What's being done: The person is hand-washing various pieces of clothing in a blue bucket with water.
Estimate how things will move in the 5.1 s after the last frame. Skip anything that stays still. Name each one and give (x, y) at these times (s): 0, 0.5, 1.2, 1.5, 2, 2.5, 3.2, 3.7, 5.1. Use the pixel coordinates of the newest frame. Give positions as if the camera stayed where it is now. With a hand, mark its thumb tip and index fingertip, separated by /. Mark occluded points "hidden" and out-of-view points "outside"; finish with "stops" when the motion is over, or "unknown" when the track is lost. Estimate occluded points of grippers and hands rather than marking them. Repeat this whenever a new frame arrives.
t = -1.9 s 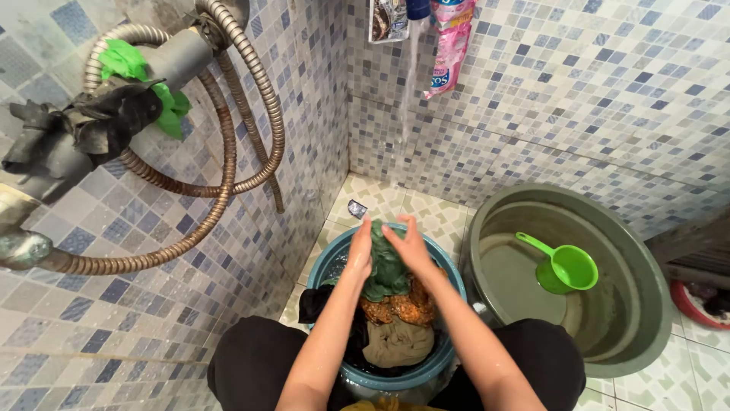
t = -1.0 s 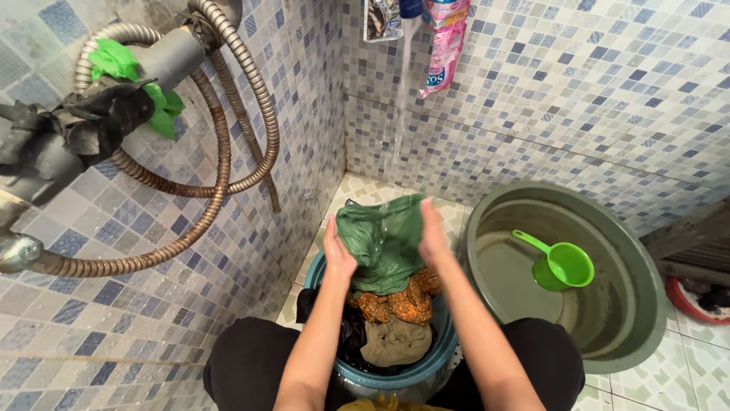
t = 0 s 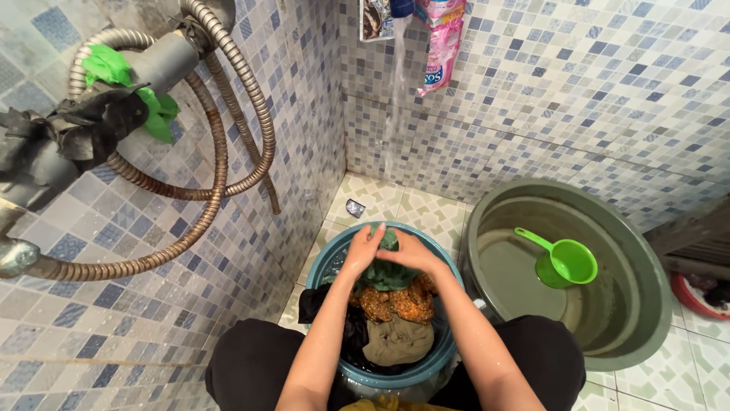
green garment: (388, 265) (401, 243) (379, 261) (387, 263) (389, 267) (377, 249) (371, 254) (381, 254) (386, 251)
left hand: (383, 227)/(376, 239) (395, 260)/(385, 248) (343, 227)/(363, 233) (361, 235)/(367, 246) (364, 290)/(354, 269) (360, 222)/(368, 226) (341, 209)/(339, 222) (350, 227)/(362, 230) (366, 228)/(360, 236)
right hand: (377, 254)/(382, 226) (426, 211)/(420, 188) (341, 294)/(337, 277) (359, 259)/(363, 257) (413, 240)/(422, 226) (369, 270)/(381, 248) (408, 236)/(411, 223) (349, 270)/(356, 266) (425, 206)/(436, 193)

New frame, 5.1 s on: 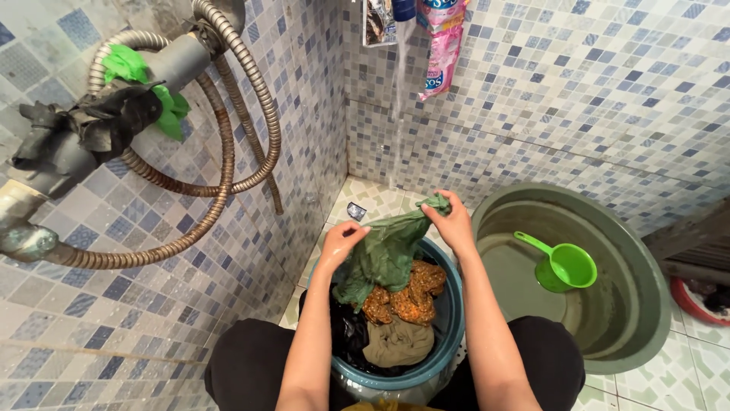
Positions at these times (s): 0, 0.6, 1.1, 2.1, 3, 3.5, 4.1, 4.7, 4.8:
green garment: (386, 251) (385, 254) (383, 267) (389, 253) (395, 267) (408, 253) (394, 241) (394, 262) (398, 262)
left hand: (367, 229)/(360, 237) (348, 230)/(368, 229) (369, 225)/(376, 223) (358, 229)/(370, 234) (377, 230)/(384, 237) (391, 258)/(386, 262) (331, 213)/(342, 209) (357, 234)/(364, 244) (358, 232)/(365, 243)
right hand: (424, 207)/(435, 194) (351, 254)/(348, 259) (379, 231)/(384, 232) (361, 252)/(364, 253) (393, 232)/(399, 239) (415, 212)/(416, 199) (445, 200)/(442, 190) (350, 269)/(359, 273) (355, 260)/(360, 266)

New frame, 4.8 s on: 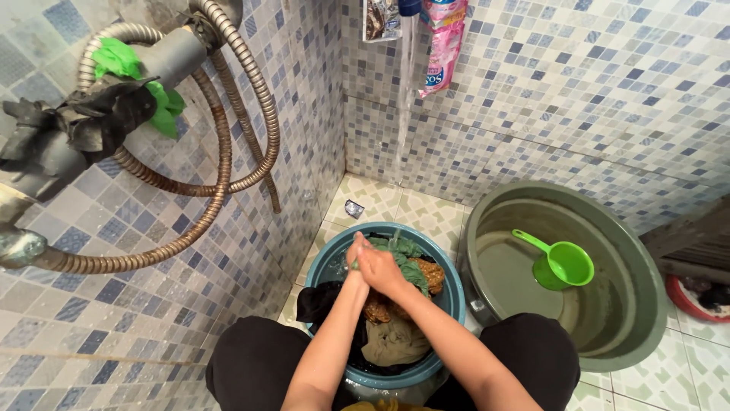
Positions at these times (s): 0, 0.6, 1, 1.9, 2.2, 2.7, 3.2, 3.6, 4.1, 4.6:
green garment: (398, 258) (385, 254) (385, 262) (387, 252) (386, 252) (390, 256) (375, 256) (390, 259) (384, 266) (376, 256)
left hand: (358, 228)/(364, 239) (364, 222)/(365, 216) (376, 229)/(373, 223) (369, 227)/(363, 221) (357, 230)/(349, 223) (335, 228)/(333, 225) (407, 249)/(410, 247) (361, 248)/(379, 247) (370, 231)/(374, 240) (356, 215)/(352, 211)
right hand: (356, 256)/(360, 262) (399, 234)/(410, 224) (380, 238)/(386, 233) (403, 224)/(403, 224) (407, 225)/(414, 213) (417, 223)/(418, 214) (406, 230)/(403, 228) (336, 276)/(341, 285) (385, 237)/(381, 244) (393, 255)/(398, 252)

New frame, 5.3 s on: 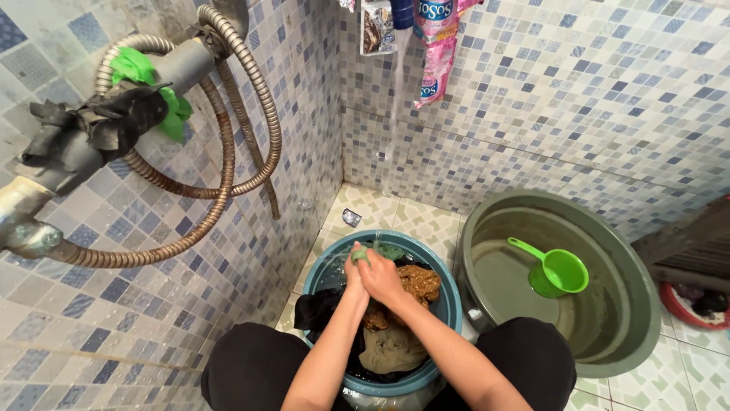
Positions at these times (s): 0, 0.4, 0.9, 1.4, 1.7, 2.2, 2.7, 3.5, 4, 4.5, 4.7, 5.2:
green garment: (379, 252) (374, 264) (371, 263) (373, 260) (371, 262) (380, 274) (374, 264) (393, 272) (370, 282) (380, 280) (395, 283) (380, 292)
left hand: (355, 241)/(364, 251) (343, 232)/(350, 240) (400, 249)/(402, 270) (360, 252)/(372, 257) (360, 252)/(369, 263) (406, 281)/(398, 274) (362, 259)/(372, 259) (372, 250)/(395, 271) (361, 249)/(367, 251) (406, 276)/(397, 285) (390, 257)/(396, 260) (351, 250)/(367, 256)
right hand: (359, 263)/(359, 258) (384, 238)/(378, 240) (405, 236)/(416, 231) (343, 286)/(356, 292) (381, 246)/(381, 266) (390, 250)/(387, 252) (354, 279)/(360, 279) (399, 243)/(412, 228) (362, 255)/(367, 264) (386, 247)/(392, 241) (395, 235)/(400, 228) (330, 300)/(339, 298)

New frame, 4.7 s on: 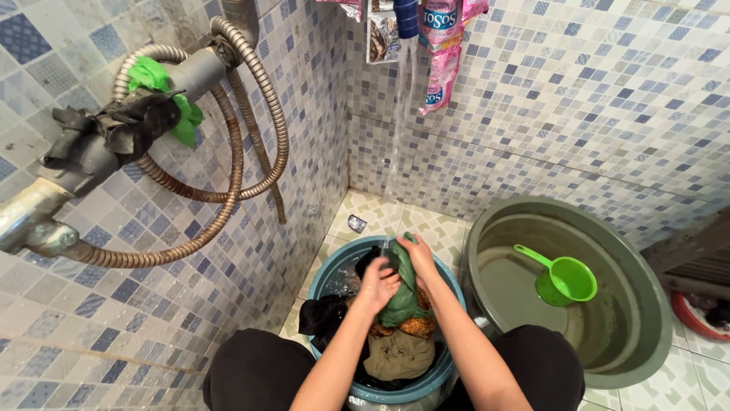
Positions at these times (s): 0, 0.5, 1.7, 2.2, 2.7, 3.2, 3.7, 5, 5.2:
green garment: (399, 288) (384, 297) (381, 284) (380, 295) (376, 288) (399, 301) (378, 254) (383, 273) (387, 274)
left hand: (394, 262)/(400, 265) (355, 254)/(371, 260) (352, 233)/(368, 232) (355, 244)/(368, 251) (420, 282)/(413, 277) (361, 264)/(376, 267) (392, 243)/(400, 252) (374, 248)/(382, 255) (393, 259)/(394, 270)
right hand: (399, 239)/(404, 233) (334, 303)/(343, 302) (384, 238)/(379, 239) (379, 249)/(377, 255) (402, 256)/(410, 248) (345, 289)/(360, 285) (407, 230)/(391, 236) (393, 242)/(394, 253) (399, 236)/(391, 245)

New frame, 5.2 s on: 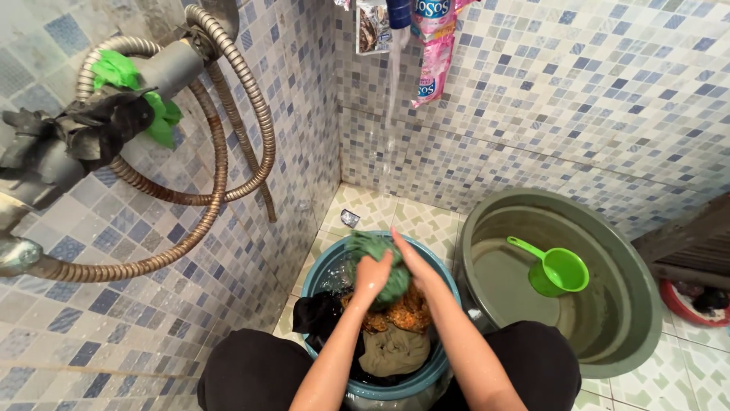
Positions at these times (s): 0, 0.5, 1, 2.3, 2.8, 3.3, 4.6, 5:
green garment: (382, 267) (385, 269) (370, 293) (370, 273) (372, 298) (378, 289) (355, 263) (364, 268)
left hand: (389, 252)/(389, 263) (360, 238)/(391, 246) (356, 249)/(361, 247) (344, 230)/(336, 228) (393, 260)/(393, 249) (376, 310)/(356, 282) (357, 256)/(363, 266) (412, 292)/(397, 279)
right hand: (394, 229)/(385, 238) (381, 242)/(404, 208) (351, 276)/(357, 266) (402, 232)/(412, 217) (384, 240)/(407, 225) (368, 263)/(370, 233) (368, 250)/(373, 253) (385, 270)/(395, 253)

